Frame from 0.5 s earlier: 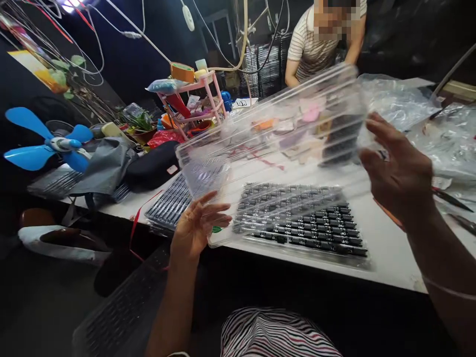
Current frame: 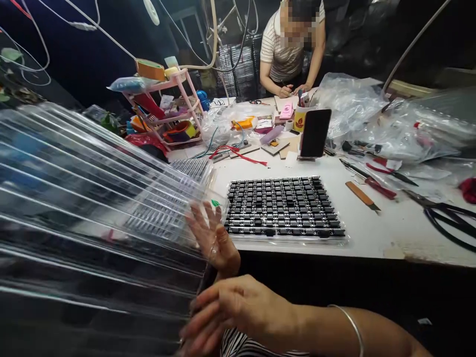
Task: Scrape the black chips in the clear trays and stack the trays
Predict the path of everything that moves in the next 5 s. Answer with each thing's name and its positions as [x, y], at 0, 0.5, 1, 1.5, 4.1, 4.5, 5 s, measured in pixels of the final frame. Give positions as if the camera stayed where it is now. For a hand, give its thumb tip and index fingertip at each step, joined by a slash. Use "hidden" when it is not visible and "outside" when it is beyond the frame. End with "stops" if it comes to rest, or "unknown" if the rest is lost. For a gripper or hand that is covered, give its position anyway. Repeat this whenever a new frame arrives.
clear ribbed plastic tray lid: [97, 233] [250, 145] [353, 139] [354, 127] [280, 210] [278, 207] [278, 206]
left hand: [219, 227]/[184, 216] [273, 249]/[273, 232] [271, 223]/[261, 201] [323, 249]/[310, 207] [227, 205]/[225, 195] [237, 209]/[234, 196] [231, 207]/[233, 196]
right hand: [220, 298]/[189, 306] [348, 189]/[335, 179] [434, 195]/[415, 178] [448, 206]/[434, 188] unknown

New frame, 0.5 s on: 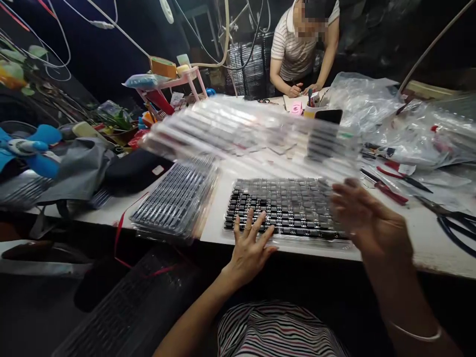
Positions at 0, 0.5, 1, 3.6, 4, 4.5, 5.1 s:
clear ribbed plastic tray lid: [257, 144] [362, 141] [364, 129] [284, 210] [282, 207] [282, 206] [283, 210]
left hand: [275, 248]/[276, 231] [274, 223]/[265, 200] [326, 251]/[315, 208] [231, 202]/[230, 192] [241, 207]/[238, 194] [235, 204]/[237, 194] [234, 219]/[233, 203]
right hand: [354, 191]/[342, 181] [447, 202]/[427, 184] [461, 215]/[447, 195] unknown

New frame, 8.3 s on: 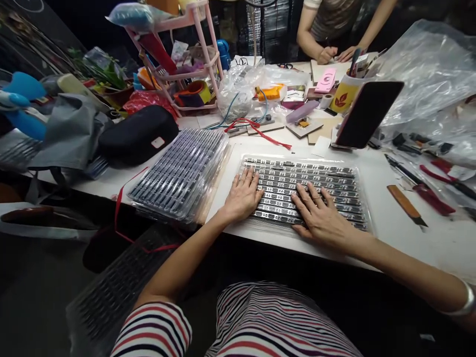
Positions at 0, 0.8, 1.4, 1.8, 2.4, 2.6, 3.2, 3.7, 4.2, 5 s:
clear tray of black chips: [305, 196] [293, 194] [297, 196] [298, 198] [294, 197] [298, 199] [301, 198] stops
clear ribbed plastic tray lid: [305, 194] [293, 192] [298, 194] [299, 196] [294, 195] [300, 195] [384, 176] [470, 157] [445, 165] [454, 166]
left hand: [265, 191]/[260, 173] [271, 194]/[267, 175] [259, 189]/[256, 174] [250, 189]/[250, 175] [232, 191]/[238, 180] [234, 192]/[239, 181] [232, 194]/[230, 180] [267, 218]/[256, 185] [353, 193]/[356, 195] [365, 162]/[361, 170]
right hand: [292, 224]/[290, 196] [279, 185]/[280, 164] [346, 180]/[336, 176] [339, 171]/[333, 175] [356, 199]/[362, 191] [366, 195]/[369, 184] unknown

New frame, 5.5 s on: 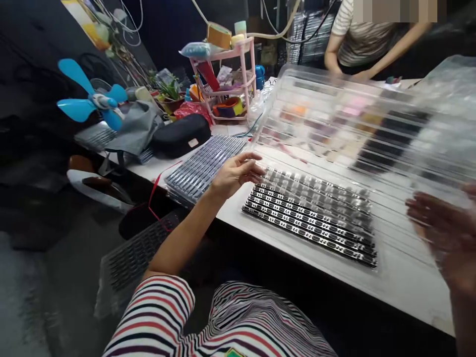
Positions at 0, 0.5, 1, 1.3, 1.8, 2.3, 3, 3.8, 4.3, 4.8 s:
clear tray of black chips: [311, 213] [311, 213] [306, 207] [303, 205] [309, 218] [300, 253] [321, 161] [305, 214] stops
clear ribbed plastic tray lid: [357, 144] [309, 200] [306, 206] [301, 204] [309, 217] [301, 252] [321, 161] [306, 214] [304, 211] [196, 154]
left hand: [260, 161]/[262, 160] [241, 191]/[245, 192] [251, 186]/[251, 175] [262, 191]/[262, 178] [246, 208]/[258, 191] [233, 222]/[244, 213] [252, 138]/[255, 143] [250, 192]/[249, 186] [247, 189]/[251, 183] [173, 173]/[164, 163]
right hand: [451, 207]/[462, 181] [376, 218]/[381, 205] [388, 212]/[383, 205] [376, 218]/[362, 200] [388, 231]/[365, 210] [400, 281]/[388, 240] [412, 163]/[402, 172] [363, 228]/[378, 214] [365, 232]/[368, 217] [387, 229]/[384, 215]

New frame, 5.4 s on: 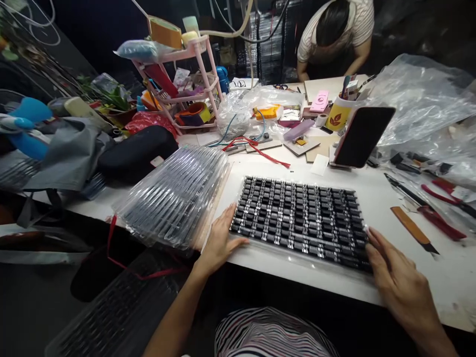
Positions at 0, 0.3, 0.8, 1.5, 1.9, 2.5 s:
left hand: [250, 244]/[237, 207] [248, 245]/[234, 209] [251, 252]/[236, 211] [256, 194]/[246, 177] [248, 217]/[236, 192] [256, 244]/[242, 209]
right hand: [366, 257]/[366, 234] [362, 246]/[364, 226] [360, 248]/[363, 224] [362, 247]/[367, 223] [368, 253]/[370, 227] [381, 276]/[386, 251]

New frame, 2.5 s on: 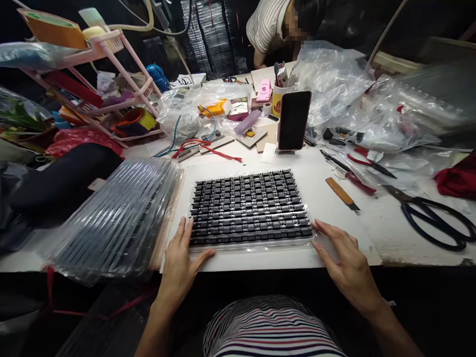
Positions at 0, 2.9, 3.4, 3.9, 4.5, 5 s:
orange-handled scraper knife: [342, 194] hidden [336, 220] [321, 210] [340, 210] [356, 217]
left hand: [212, 247]/[191, 217] [190, 252]/[182, 236] [205, 246]/[187, 222] [208, 240]/[188, 214] [274, 243]/[267, 211] [270, 224]/[257, 198]

